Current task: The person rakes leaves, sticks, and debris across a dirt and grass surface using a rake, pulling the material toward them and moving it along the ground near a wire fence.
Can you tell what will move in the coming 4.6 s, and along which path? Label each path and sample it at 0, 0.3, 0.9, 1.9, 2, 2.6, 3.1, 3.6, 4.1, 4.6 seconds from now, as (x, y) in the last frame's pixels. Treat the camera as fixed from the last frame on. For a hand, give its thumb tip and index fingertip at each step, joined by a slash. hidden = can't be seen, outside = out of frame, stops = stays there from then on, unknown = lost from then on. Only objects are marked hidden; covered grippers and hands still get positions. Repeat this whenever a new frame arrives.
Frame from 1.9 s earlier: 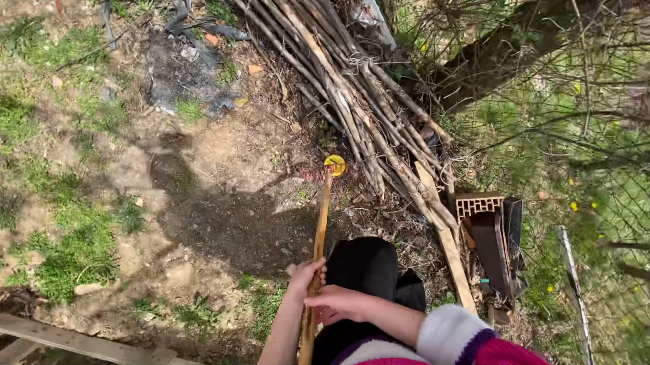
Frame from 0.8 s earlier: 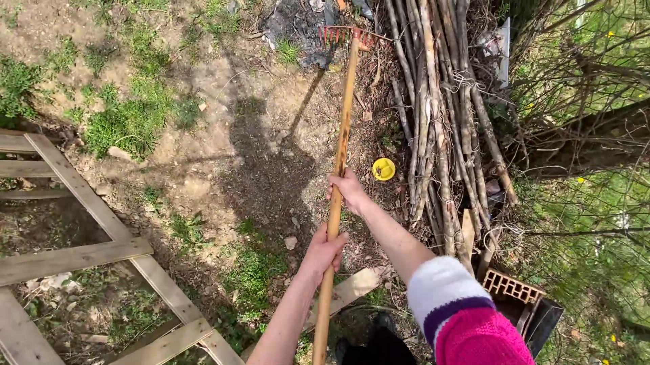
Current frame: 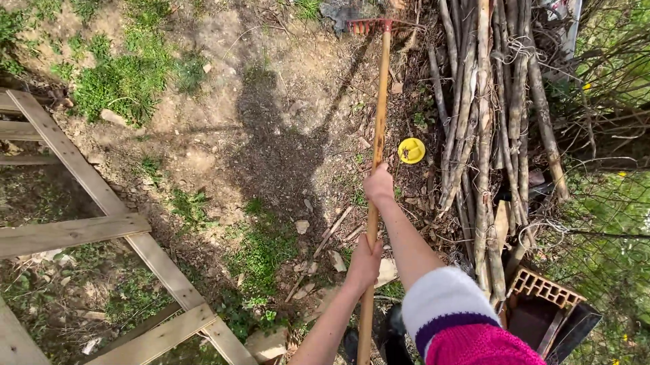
red rake with wooden handle: (378, 162) (376, 187) (366, 272) (377, 290) (375, 300) (358, 308) (379, 229) (382, 214) stops
small yellow plastic bowl: (410, 151) (410, 151) (410, 151) (410, 151) (410, 151) (410, 151) (410, 151) (410, 151) (399, 203) (420, 202)
left hand: (380, 242)/(376, 247) (377, 275)/(374, 280) unknown
right hand: (370, 180)/(378, 173) (371, 214)/(375, 200) (347, 315)/(356, 310) (368, 316)/(371, 308) (365, 332)/(368, 326) (336, 339)/(344, 343) (397, 248)/(394, 247) (412, 226)/(413, 221) (402, 222)/(408, 215) (415, 222)/(413, 217)

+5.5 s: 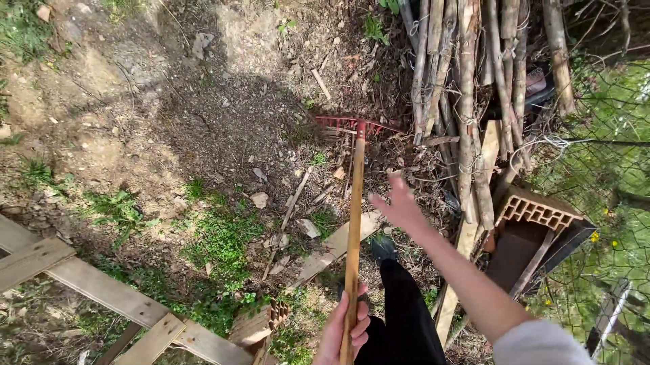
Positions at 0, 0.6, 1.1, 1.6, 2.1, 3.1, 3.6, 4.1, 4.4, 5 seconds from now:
red rake with wooden handle: (353, 243) (328, 301) (350, 295) (369, 356) outside outside outside outside outside outside
small yellow plastic bowl: (438, 94) (492, 21) (492, 21) hidden hidden hidden hidden hidden hidden hidden
thin straight pale stick: (288, 215) (288, 215) (288, 215) (288, 215) (288, 215) (288, 215) (288, 215) (288, 215) outside outside
pile of dry leaves and twigs: (396, 162) (396, 162) (396, 162) (383, 275) (429, 317) (425, 343) outside outside outside outside
left hand: (346, 292)/(366, 287) outside outside outside outside outside outside outside outside outside
right hand: (373, 191)/(388, 176) (309, 298)/(325, 288) (348, 301)/(354, 277) outside/(370, 354) outside outside outside outside outside outside

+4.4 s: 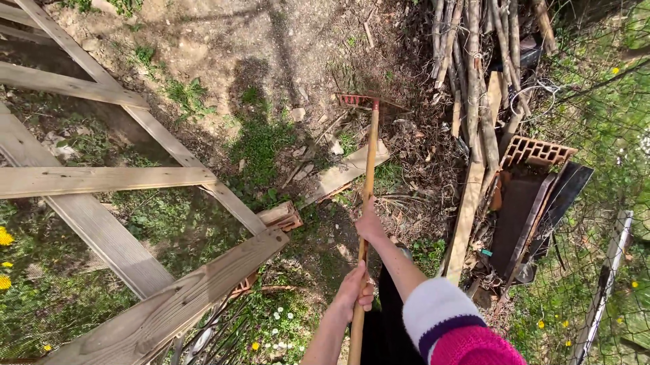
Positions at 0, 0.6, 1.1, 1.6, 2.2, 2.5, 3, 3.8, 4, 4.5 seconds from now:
red rake with wooden handle: (368, 195) (375, 274) (320, 244) (309, 262) (361, 311) (373, 301) (408, 224) (399, 291) (394, 309) (415, 266)
thin straight pale stick: (317, 144) (316, 180) (314, 184) (314, 184) (322, 204) (336, 207) (337, 198) stops
pile of dry leaves and twigs: (416, 147) (406, 195) (397, 200) (397, 200) (387, 204) (418, 189) (418, 189) (429, 202) (426, 220) (420, 217)
left hand: (365, 259)/(364, 277) (351, 354)/outside (311, 311)/(314, 331) (308, 332)/(313, 352) outside outside (402, 277)/(401, 282) outside outside (395, 317)/(389, 311)
right hand: (358, 219)/(369, 197) (359, 300)/(382, 275) (311, 264)/(325, 236) (300, 299)/(318, 257) outside/(368, 326) (354, 342)/(378, 306) (393, 235)/(402, 227) (379, 304)/(385, 313) (370, 330)/(378, 338) (399, 267)/(399, 273)

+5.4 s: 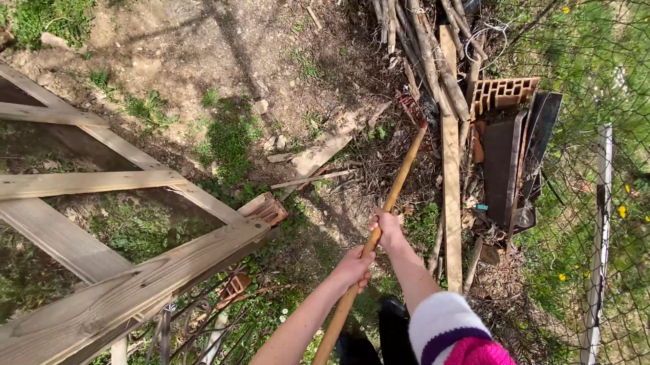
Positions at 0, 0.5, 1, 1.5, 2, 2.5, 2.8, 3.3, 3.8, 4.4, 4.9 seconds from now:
red rake with wooden handle: (390, 203) (373, 246) (347, 315) (353, 307) (371, 224) (364, 287) (343, 330) outside (333, 319) outside outside
thin straight pale stick: (312, 178) (312, 178) (311, 188) (313, 178) (313, 178) (313, 178) (313, 178) (313, 178) (313, 178) (311, 207) (334, 255)
pile of dry leaves and twigs: (386, 157) (377, 178) (352, 217) (351, 236) (351, 236) (351, 236) (351, 251) (344, 284) (339, 290) (341, 289) (345, 303)
pale brick fragment: hidden hidden hidden hidden hidden hidden (386, 235) (365, 267) stops
left hand: (374, 259)/(374, 251) (357, 302)/(359, 304) outside outside (352, 274)/(354, 274) (345, 354)/(351, 355) outside outside outside outside unknown
right hand: (373, 209)/(377, 210) (359, 257)/(365, 257) (337, 339)/(340, 334) (337, 315)/(344, 317) (360, 228)/(364, 230) (357, 302)/(361, 295) (332, 345)/(338, 341) outside (324, 324)/(333, 322) outside outside

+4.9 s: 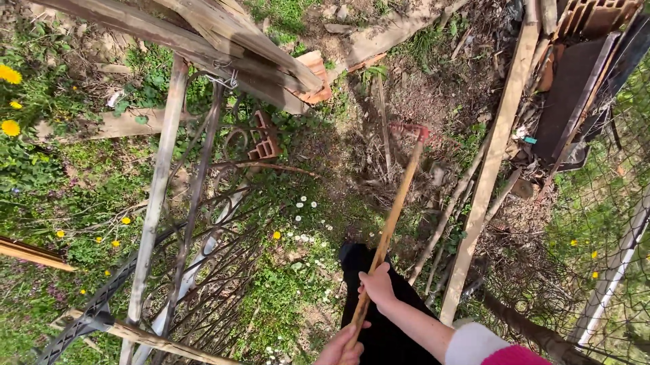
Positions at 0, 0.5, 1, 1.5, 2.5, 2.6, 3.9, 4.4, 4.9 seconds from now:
red rake with wooden handle: (384, 243) (422, 199) (389, 247) (339, 310) (338, 314) (336, 320) (329, 334) outside outside
thin straight pale stick: (385, 127) (389, 129) (389, 129) (354, 170) (355, 198) (352, 200) (328, 273) stops
pile of dry leaves and twigs: (384, 177) (388, 181) (388, 181) (370, 216) (343, 325) stops
pale brick fragment: (427, 130) (427, 130) (427, 130) (424, 240) (427, 226) stops
right hand: (361, 271)/(374, 269) (406, 207)/(413, 212) (374, 266)/(379, 262) (325, 327)/(329, 325) (324, 322)/(338, 308) (322, 328)/(333, 317) (322, 332)/(329, 326) outside outside

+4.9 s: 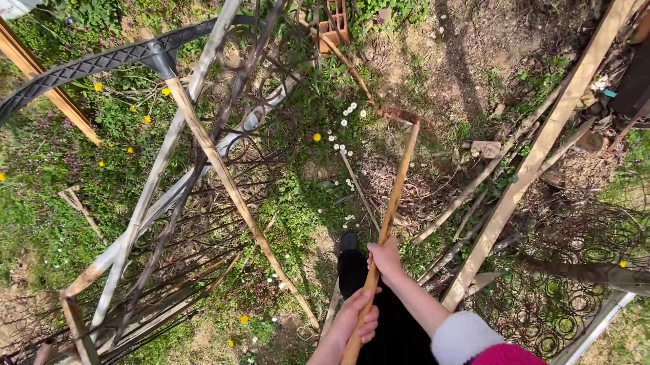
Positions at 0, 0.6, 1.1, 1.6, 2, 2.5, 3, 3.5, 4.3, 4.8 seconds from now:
red rake with wooden handle: (386, 225) (355, 191) (410, 242) (440, 205) (411, 253) (358, 308) (316, 361) (326, 287) (314, 327) outside
thin straight pale stick: (360, 191) (360, 191) (360, 191) (360, 191) (360, 191) (360, 191) outside (318, 201) stops
pile of dry leaves and twigs: (396, 188) (396, 188) (396, 188) (396, 188) (396, 188) (385, 237) (349, 276) (331, 259) (324, 258) (298, 299)
pale brick fragment: (485, 149) (485, 149) (485, 149) (485, 149) (470, 186) (430, 266) (419, 252) stops
curved brown stick: (348, 68) (343, 62) (366, 100) stops
left hand: (371, 290)/(382, 290) (345, 242)/(359, 241) (389, 298)/(402, 306) (416, 284)/(410, 289) (379, 346)/(372, 348) outside outside outside outside outside
right hand: (370, 245)/(379, 241) (342, 210)/(349, 204) (391, 261)/(401, 256) (424, 210)/(429, 211) (396, 266)/(401, 257) (344, 313)/(349, 312) outside (324, 276)/(333, 268) (314, 330)/(321, 323) outside

